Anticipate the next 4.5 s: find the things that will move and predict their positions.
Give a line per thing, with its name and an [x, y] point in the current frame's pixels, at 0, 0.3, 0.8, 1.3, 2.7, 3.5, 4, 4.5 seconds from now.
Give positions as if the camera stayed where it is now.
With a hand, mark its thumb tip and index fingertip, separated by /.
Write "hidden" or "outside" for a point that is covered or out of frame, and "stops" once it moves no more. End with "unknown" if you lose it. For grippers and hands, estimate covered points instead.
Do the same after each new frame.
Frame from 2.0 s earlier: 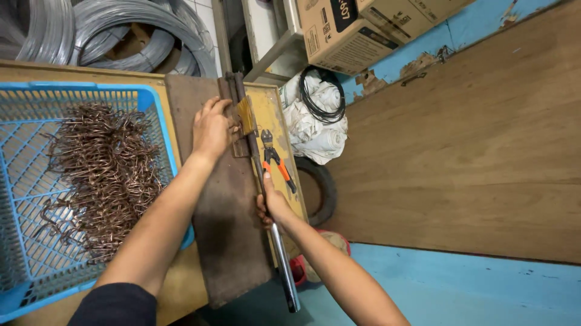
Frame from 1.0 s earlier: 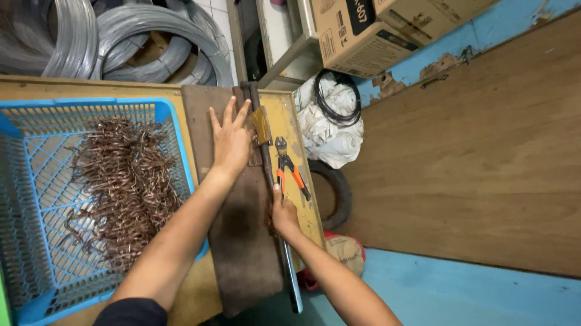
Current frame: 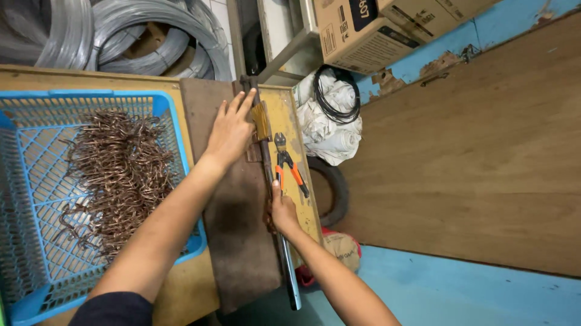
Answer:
small copper wire piece: hidden hidden [253, 133] [251, 133] [241, 176] [172, 216] hidden hidden
left hand: [252, 132]/[250, 133] [252, 133]/[250, 136] [250, 137]/[248, 132] [249, 136]/[251, 134] [234, 174]/[233, 169] [164, 231]/[161, 226] [144, 243]/[144, 236] outside
right hand: [271, 181]/[268, 207] [273, 182]/[270, 205] [266, 195]/[277, 198] [273, 195]/[281, 197] [270, 194]/[278, 195] [178, 208]/[180, 199] [155, 207]/[154, 199] outside

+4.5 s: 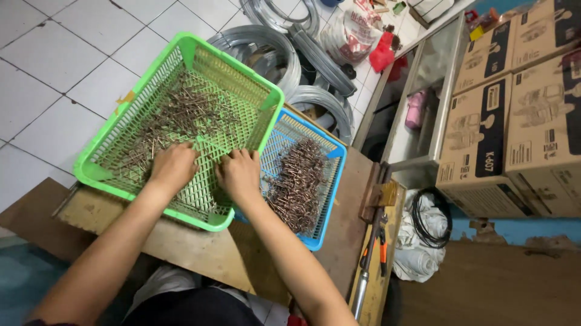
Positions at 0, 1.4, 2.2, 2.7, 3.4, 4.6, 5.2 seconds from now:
long metal bender lever: [369, 248] [369, 248] [369, 248] [376, 254] [400, 258] [383, 255] [385, 253]
small copper wire piece: hidden [225, 148] [340, 188] [368, 198] [368, 199] [373, 203] [377, 202]
left hand: [198, 167]/[198, 160] [211, 144]/[216, 137] [331, 187]/[335, 185] [363, 197]/[364, 195] [366, 198]/[365, 192] [376, 199]/[377, 188] [376, 202]/[380, 192]
right hand: [215, 168]/[222, 164] [232, 151]/[234, 150] [359, 202]/[364, 199] [366, 262]/[368, 270] [391, 267]/[395, 274] [385, 249]/[353, 260] [385, 246]/[366, 269]

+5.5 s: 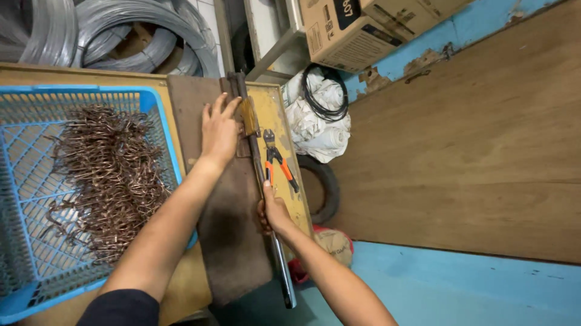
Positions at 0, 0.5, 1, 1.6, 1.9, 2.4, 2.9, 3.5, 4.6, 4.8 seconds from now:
long metal bender lever: [263, 188] [263, 188] [263, 187] [263, 189] [262, 192] [279, 199] [279, 196] [262, 194] [260, 190] [260, 190]
small copper wire piece: hidden hidden hidden hidden hidden [244, 141] [242, 160] [205, 175] [149, 159] [148, 158]
left hand: [243, 132]/[240, 118] [243, 130]/[240, 123] [244, 130]/[242, 125] [243, 129]/[237, 121] [239, 129]/[239, 133] [240, 142]/[240, 140] [235, 161]/[235, 157] [199, 178]/[197, 171] [140, 168]/[140, 172] [141, 165]/[135, 163]
right hand: [266, 184]/[259, 217] [262, 184]/[254, 218] [261, 183]/[254, 219] [262, 187]/[256, 215] [258, 199]/[267, 203] [273, 194]/[281, 195] [274, 194]/[282, 192] [259, 200]/[268, 203] [159, 152]/[163, 151] [153, 152]/[157, 150]

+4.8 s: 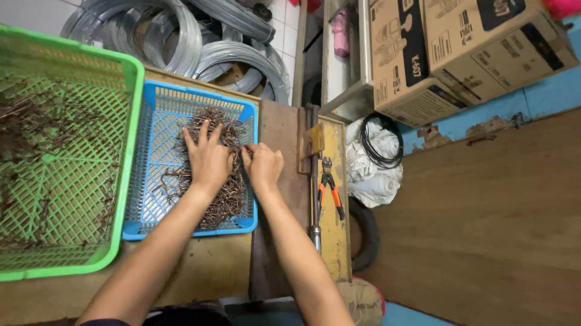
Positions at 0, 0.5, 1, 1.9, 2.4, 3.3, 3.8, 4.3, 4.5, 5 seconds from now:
long metal bender lever: [315, 199] [315, 199] [315, 199] [315, 199] [315, 199] [315, 199] [315, 209] [320, 211] [331, 214] [326, 210]
small copper wire piece: hidden hidden hidden hidden [170, 162] [239, 168] [280, 162] [295, 154] [298, 153] [307, 156]
left hand: [234, 156]/[230, 154] [188, 188]/[192, 183] [29, 216]/[26, 212] [2, 182]/[5, 173] [150, 167]/[151, 152] [226, 174]/[231, 166] [275, 166]/[277, 162] [289, 155]/[291, 153] [291, 154]/[293, 151] [303, 156]/[304, 152]
right hand: [243, 149]/[246, 149] [232, 147]/[232, 144] [67, 183]/[57, 185] [48, 184]/[53, 176] [187, 158]/[188, 162] [248, 166]/[246, 166] [312, 219]/[321, 215] [319, 225]/[327, 230] [331, 223]/[337, 228] [325, 224]/[331, 227]

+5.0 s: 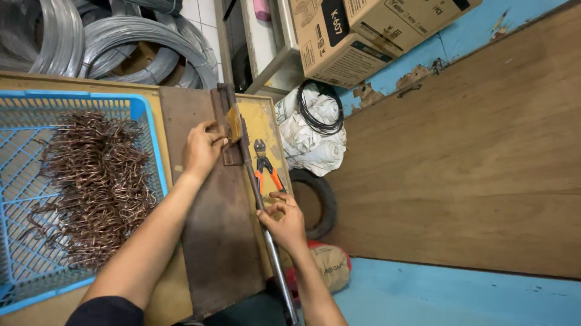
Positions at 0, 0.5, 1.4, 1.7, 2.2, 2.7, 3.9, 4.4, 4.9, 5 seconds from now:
long metal bender lever: [259, 197] [254, 201] [253, 197] [252, 196] [252, 195] [252, 195] [255, 197] [274, 198] [250, 198] [251, 199]
small copper wire piece: [230, 140] [230, 141] [231, 142] hidden hidden hidden [230, 143] [235, 161] [205, 189] [199, 199]
left hand: [225, 141]/[225, 137] [227, 140]/[226, 136] [230, 144]/[221, 116] [226, 133]/[228, 111] [228, 142]/[231, 130] [230, 142]/[228, 135] [228, 145]/[228, 143] [229, 165]/[229, 160] [196, 196]/[194, 190] [186, 207]/[185, 200]
right hand: [259, 214]/[266, 216] [251, 217]/[260, 219] [255, 185]/[250, 219] [253, 187]/[246, 217] [250, 190]/[244, 213] [252, 186]/[243, 214] [249, 202]/[258, 205] [263, 191]/[272, 192] [248, 203]/[257, 204] [244, 198]/[257, 187]

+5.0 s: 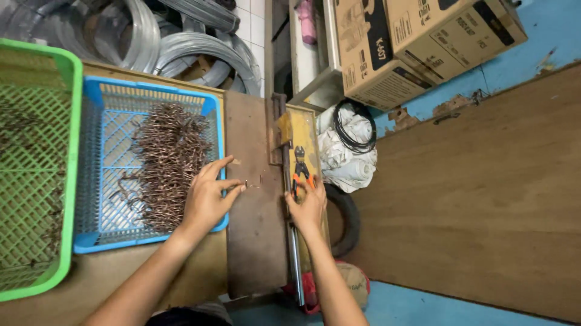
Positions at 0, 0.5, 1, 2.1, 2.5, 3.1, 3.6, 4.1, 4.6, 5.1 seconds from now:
small copper wire piece: [253, 185] [203, 129] hidden hidden hidden hidden hidden hidden hidden hidden
small copper wire piece: hidden hidden hidden hidden hidden hidden hidden [45, 167] [191, 159] [264, 135]
left hand: [242, 189]/[242, 184] [198, 139]/[197, 136] [193, 138]/[193, 140] outside outside outside outside [29, 178]/[34, 166] [175, 166]/[178, 160] [253, 139]/[252, 138]
right hand: [286, 194]/[297, 186] [208, 127]/[210, 121] [202, 117]/[199, 112] outside outside outside outside [58, 165]/[53, 155] [204, 156]/[205, 143] [288, 209]/[294, 212]

